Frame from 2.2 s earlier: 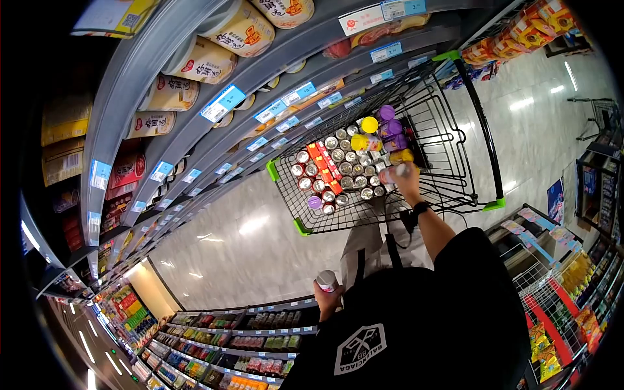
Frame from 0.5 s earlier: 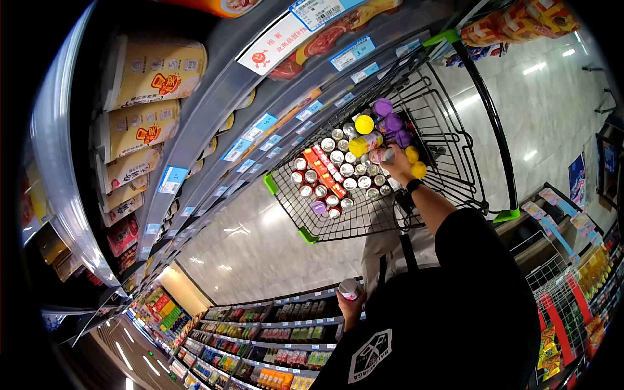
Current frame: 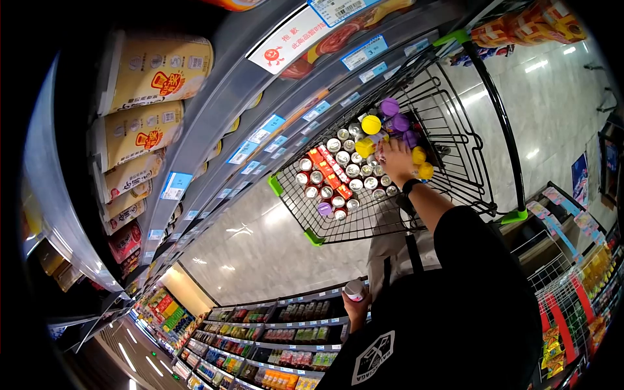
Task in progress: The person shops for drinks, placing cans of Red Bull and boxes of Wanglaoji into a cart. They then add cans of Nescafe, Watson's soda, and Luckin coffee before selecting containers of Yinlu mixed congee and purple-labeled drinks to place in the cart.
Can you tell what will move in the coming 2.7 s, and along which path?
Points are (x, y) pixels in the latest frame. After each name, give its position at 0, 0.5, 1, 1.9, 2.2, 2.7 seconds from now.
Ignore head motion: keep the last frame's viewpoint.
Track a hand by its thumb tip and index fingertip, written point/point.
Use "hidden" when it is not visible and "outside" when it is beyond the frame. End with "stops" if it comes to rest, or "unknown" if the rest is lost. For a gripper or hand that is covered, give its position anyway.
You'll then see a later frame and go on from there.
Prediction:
white-capped pink-label drink bottle: (355, 291) (354, 292) (350, 291) (351, 261) (371, 236) (397, 173)
yellow-lidded congee cup: (369, 145) (361, 145) (362, 148) (382, 145) stops
left hand: (369, 291)/(352, 286) (369, 293)/(351, 287) (364, 292)/(347, 287) (367, 266)/(350, 252) (363, 264)/(350, 247) (339, 280)/(336, 273)
right hand: (383, 159)/(383, 144) (368, 150)/(363, 142) (363, 145)/(361, 141) (353, 263)/(351, 250) (368, 244)/(375, 223) (386, 169)/(407, 163)

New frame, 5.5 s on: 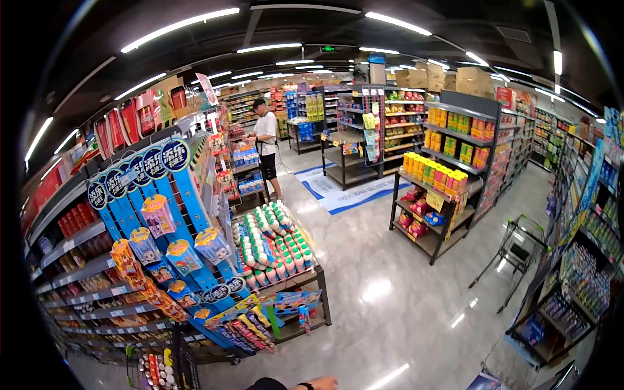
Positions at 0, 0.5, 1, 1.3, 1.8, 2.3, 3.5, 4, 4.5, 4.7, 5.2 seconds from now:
empty wire shopping cart with green corners: (517, 249) (517, 249) (517, 249) (517, 249) (517, 249) (536, 216) (534, 216) (536, 204) stops

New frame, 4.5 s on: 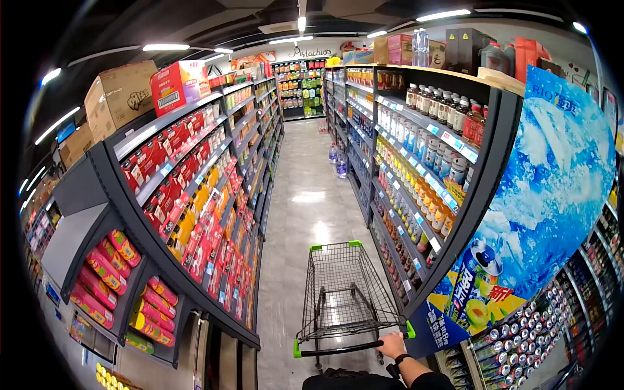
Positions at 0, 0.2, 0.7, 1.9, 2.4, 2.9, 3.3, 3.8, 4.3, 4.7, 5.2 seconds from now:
empty wire shopping cart with green corners: (345, 298) (345, 298) (347, 299) (351, 307) (346, 288) (342, 271) (341, 261) (347, 258) (350, 273) (346, 283) (349, 301)

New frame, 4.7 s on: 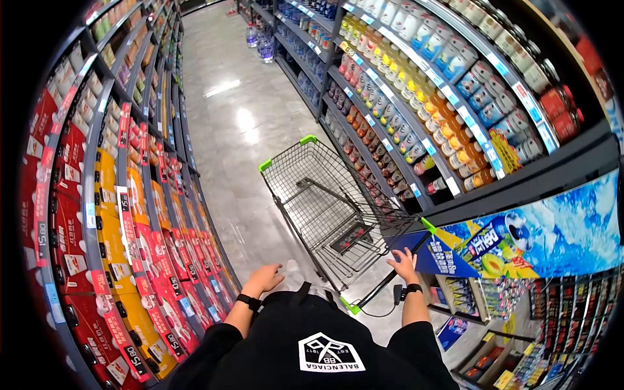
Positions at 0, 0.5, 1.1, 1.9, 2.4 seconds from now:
empty wire shopping cart with green corners: (329, 214) (341, 239) (363, 260) (372, 266) (372, 261)
left hand: (283, 275)/(279, 264) (278, 288)/(275, 276) (282, 287)/(278, 275) (308, 299)/(310, 293) (288, 302)/(289, 290)
right hand: (386, 259)/(392, 250) (401, 299)/(420, 296) (411, 320)/(406, 324) (413, 318)/(407, 320) (417, 314)/(412, 317)

